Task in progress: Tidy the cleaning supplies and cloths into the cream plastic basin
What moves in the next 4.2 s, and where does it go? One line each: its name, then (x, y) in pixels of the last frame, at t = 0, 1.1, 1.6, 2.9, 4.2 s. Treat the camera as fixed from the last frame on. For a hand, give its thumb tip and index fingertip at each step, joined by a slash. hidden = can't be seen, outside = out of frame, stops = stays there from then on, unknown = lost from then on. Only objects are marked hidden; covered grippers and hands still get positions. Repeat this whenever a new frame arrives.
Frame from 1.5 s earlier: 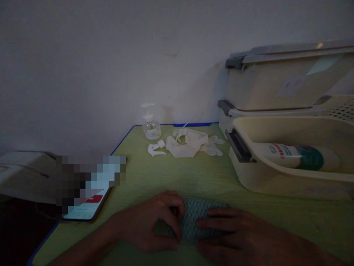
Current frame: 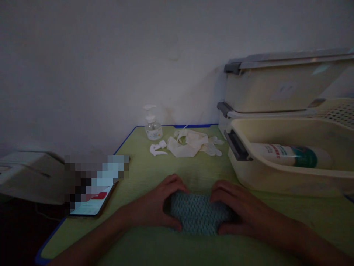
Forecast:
teal textured cleaning cloth: (199, 214) (201, 192) (199, 183) (204, 194) (199, 189)
left hand: (185, 231)/(189, 199) (177, 186)/(179, 159) (184, 185)/(185, 180) (190, 170)/(185, 164) (201, 200)/(189, 177)
right hand: (218, 232)/(211, 206) (217, 219)/(206, 194) (211, 209)/(203, 183) (218, 216)/(201, 184) (210, 199)/(213, 190)

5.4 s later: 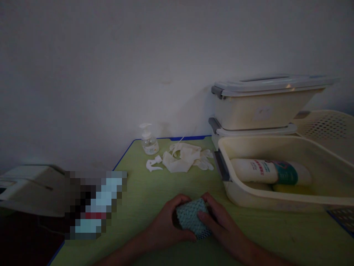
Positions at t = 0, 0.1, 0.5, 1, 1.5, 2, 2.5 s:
teal textured cleaning cloth: (192, 217) (192, 219) (193, 214) (193, 207) (194, 212) (193, 215) (189, 222)
left hand: (198, 241)/(191, 207) (197, 242)/(191, 209) (196, 236)/(190, 201) (191, 220)/(187, 204) (189, 216)/(187, 199) (190, 214)/(187, 198) (189, 205)/(183, 205)
right hand: (197, 210)/(197, 209) (197, 212)/(197, 209) (197, 206)/(199, 206) (198, 214)/(198, 204) (200, 208)/(196, 195) (199, 210)/(198, 194) (198, 219)/(198, 208)

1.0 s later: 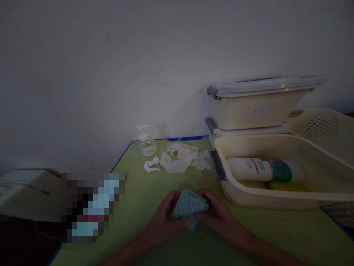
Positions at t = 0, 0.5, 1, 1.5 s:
teal textured cleaning cloth: (190, 207) (191, 212) (190, 215) (186, 222)
left hand: (188, 220)/(184, 204) (186, 215)/(184, 199) (186, 213)/(184, 198) (186, 205)/(180, 205)
right hand: (194, 214)/(195, 203) (197, 208)/(193, 195) (195, 210)/(195, 193) (195, 218)/(195, 208)

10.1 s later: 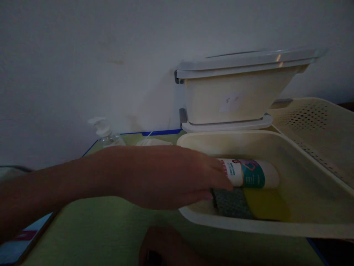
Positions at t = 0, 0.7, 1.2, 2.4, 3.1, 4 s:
white disposable glove: hidden (141, 158) (139, 182) (134, 205) (124, 219) (125, 206)
white disposable glove: hidden (165, 159) (153, 186) (135, 191) (123, 201) (120, 210)
left hand: (204, 195)/(224, 215) (133, 182)/(139, 170) (127, 205)/(115, 203) (133, 205)/(140, 189) (130, 202)/(128, 196) unknown
right hand: outside (148, 261)/outside (135, 235)/(126, 248) (144, 202)/(131, 200) (137, 210)/(112, 195) (142, 206)/(133, 215)

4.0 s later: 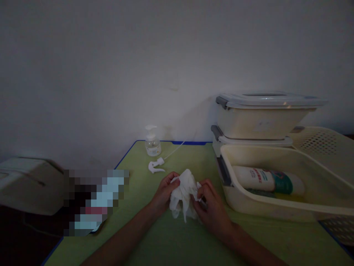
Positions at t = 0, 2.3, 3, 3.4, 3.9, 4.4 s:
white disposable glove: (186, 195) hidden (192, 204) (192, 205) (190, 203) (191, 202)
white disposable glove: (178, 199) (178, 161) (183, 157) stops

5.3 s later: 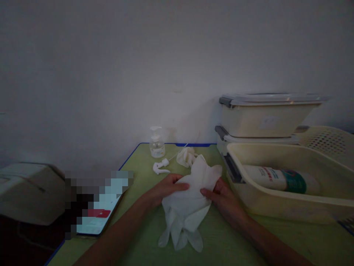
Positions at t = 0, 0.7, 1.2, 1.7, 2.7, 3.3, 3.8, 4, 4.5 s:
white disposable glove: (189, 201) (187, 204) (185, 201) (175, 199) (181, 200) (171, 196) stops
left hand: (191, 185)/(188, 184) (188, 187)/(186, 189) (174, 195)/(171, 194) (171, 176)/(172, 179) (165, 178)/(169, 175) (207, 226)/(211, 201) (210, 237)/(212, 204) (211, 238)/(210, 205) (212, 239)/(215, 205)
right hand: (200, 189)/(201, 175) (202, 189)/(203, 177) (208, 179)/(211, 175) (201, 189)/(204, 176) (216, 193)/(210, 184) (221, 194)/(206, 187) (222, 218)/(206, 212) (220, 210)/(207, 212) (207, 210)/(193, 198)

